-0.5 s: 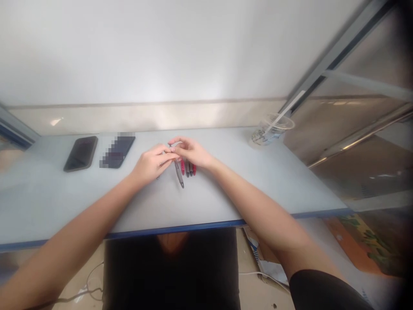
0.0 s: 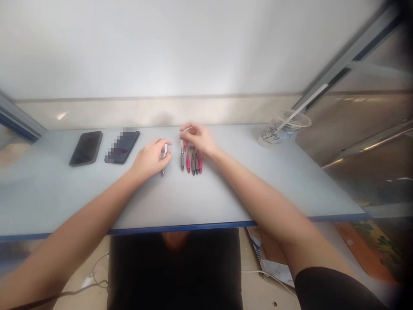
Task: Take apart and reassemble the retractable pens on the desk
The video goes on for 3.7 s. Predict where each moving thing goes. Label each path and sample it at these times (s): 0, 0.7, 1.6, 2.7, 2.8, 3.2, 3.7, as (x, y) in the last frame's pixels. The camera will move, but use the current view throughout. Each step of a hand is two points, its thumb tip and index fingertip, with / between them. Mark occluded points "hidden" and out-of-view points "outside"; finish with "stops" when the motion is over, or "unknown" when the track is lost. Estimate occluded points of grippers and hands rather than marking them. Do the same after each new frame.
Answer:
left hand: (168, 152)/(171, 147) (169, 154)/(166, 137) (167, 154)/(167, 141) (169, 153)/(170, 143) stops
right hand: (180, 133)/(182, 131) (184, 128)/(187, 126) (183, 129)/(184, 129) (181, 132)/(182, 131) (180, 131)/(182, 132) (181, 131)/(182, 133) (181, 141)/(180, 142)

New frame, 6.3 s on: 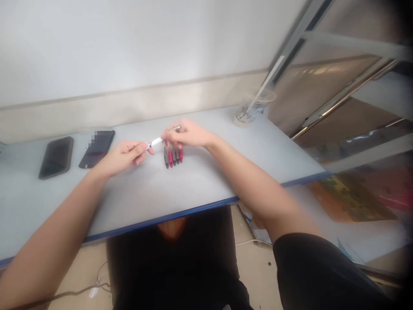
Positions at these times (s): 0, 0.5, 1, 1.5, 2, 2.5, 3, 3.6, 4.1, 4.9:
white retractable pen: (159, 139) (154, 142) (154, 142) (152, 142) (151, 141) (151, 137) (154, 140) (154, 139) (148, 127) (157, 147)
left hand: (146, 143)/(151, 157) (142, 144)/(143, 153) (146, 146)/(146, 153) (150, 151)/(148, 156) (151, 149)/(149, 156) (145, 141)/(145, 147) (147, 142)/(148, 146) (146, 144)/(148, 146) (148, 118)/(139, 108) (159, 132)/(157, 129)
right hand: (159, 139)/(175, 144) (161, 135)/(170, 145) (164, 137)/(169, 132) (169, 117)/(171, 112) (167, 121)/(169, 119) (162, 135)/(171, 138) (161, 125)/(178, 141) (162, 136)/(169, 144) (155, 146)/(167, 149) (167, 125)/(176, 135)

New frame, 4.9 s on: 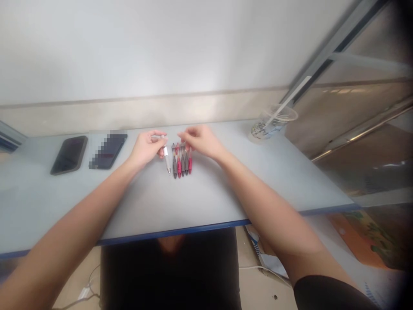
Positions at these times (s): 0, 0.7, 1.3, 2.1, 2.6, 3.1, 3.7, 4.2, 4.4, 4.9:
white retractable pen: (166, 155) (168, 158) (167, 159) (165, 160) (167, 162) (152, 161) stops
red-grip retractable pen: (190, 159) (190, 159) (190, 159) (190, 159) (190, 159) (179, 159) (169, 158) (166, 146) (161, 143) (148, 146)
left hand: (169, 140)/(168, 136) (173, 143)/(171, 141) (171, 142)/(169, 140) (170, 143)/(169, 142) (169, 147)/(170, 146) (179, 184)/(176, 151) (173, 179)/(174, 156) (166, 177)/(170, 159) (167, 181)/(172, 161) (155, 151)/(160, 148)
right hand: (179, 133)/(186, 145) (191, 144)/(196, 147) (191, 149)/(196, 154) (191, 153)/(200, 160) (187, 157)/(192, 166) (183, 158)/(189, 167) (175, 167)/(181, 168) (178, 155)/(181, 153) (175, 146)/(176, 143) (169, 130)/(177, 142)

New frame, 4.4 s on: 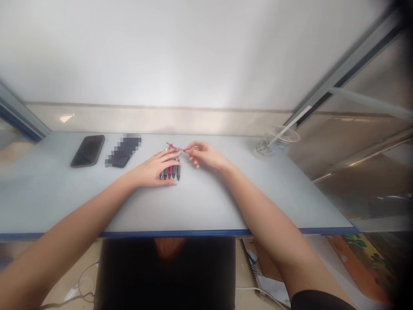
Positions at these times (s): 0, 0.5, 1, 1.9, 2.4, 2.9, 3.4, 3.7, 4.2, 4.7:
left hand: (175, 185)/(181, 167) (168, 156)/(173, 154) (167, 156)/(171, 154) (164, 157)/(163, 167) (164, 155)/(158, 168) (168, 160)/(167, 165) (166, 157)/(164, 161) (164, 155)/(164, 162) (163, 155)/(162, 164) (162, 153)/(157, 165)
right hand: (186, 154)/(187, 151) (185, 139)/(190, 150) (184, 144)/(201, 156) (179, 158)/(182, 158) (182, 155)/(188, 155) (187, 147)/(191, 144) (192, 137)/(199, 131) (195, 134)/(201, 129) (194, 135)/(200, 129) (193, 137)/(198, 133)

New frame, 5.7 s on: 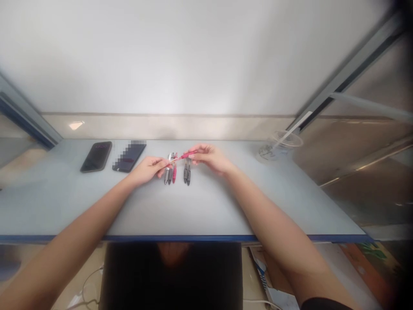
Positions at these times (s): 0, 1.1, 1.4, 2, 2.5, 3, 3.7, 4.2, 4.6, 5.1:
red-grip retractable pen: (178, 158) (180, 161) (180, 162) (180, 165) (178, 162) (193, 165) (201, 156) stops
gray-grip retractable pen: (189, 171) (189, 171) (189, 171) (189, 171) (189, 171) (189, 171) (185, 169) stops
left hand: (169, 160)/(171, 170) (173, 164)/(173, 168) (174, 164)/(172, 169) (173, 166)/(172, 169) (172, 159)/(167, 169) (197, 151)/(188, 153) (187, 174)/(187, 163) (184, 171)/(184, 156) (185, 167)/(184, 155) (188, 167)/(182, 160)
right hand: (189, 157)/(190, 153) (181, 163)/(187, 164) (181, 164)/(188, 166) (181, 163)/(187, 174) (181, 167)/(189, 175) (191, 170)/(191, 163) (199, 157)/(199, 142) (198, 156)/(200, 144) (197, 155)/(199, 141) (196, 155)/(196, 141)

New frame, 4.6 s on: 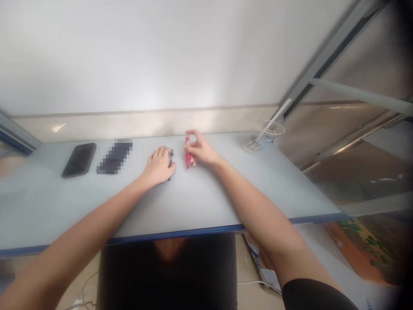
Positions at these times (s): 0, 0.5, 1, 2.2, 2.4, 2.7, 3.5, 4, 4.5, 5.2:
red-grip retractable pen: (188, 152) (186, 153) (189, 155) (186, 156) (186, 159) (186, 157) (186, 157) (189, 162) stops
gray-grip retractable pen: (171, 164) (171, 164) (170, 164) (166, 166) (168, 166) (167, 166) (157, 155) (156, 151) (156, 151) (166, 151)
gray-grip retractable pen: hidden hidden (167, 175) (157, 173) stops
left hand: (173, 163)/(171, 151) (176, 163)/(169, 157) (171, 159)/(169, 162) (171, 161)/(166, 164) (171, 160)/(167, 164) (170, 161)/(165, 165) (161, 151)/(160, 151) (161, 148)/(161, 150) (162, 148)/(159, 151) (165, 153)/(165, 155)
right hand: (183, 150)/(185, 136) (182, 150)/(182, 136) (185, 151)/(184, 138) (182, 151)/(184, 141) (182, 152)/(185, 145) (182, 151)/(185, 143) (183, 151)/(185, 143) (184, 154)/(182, 148) (184, 143)/(188, 152) (175, 142)/(196, 157)

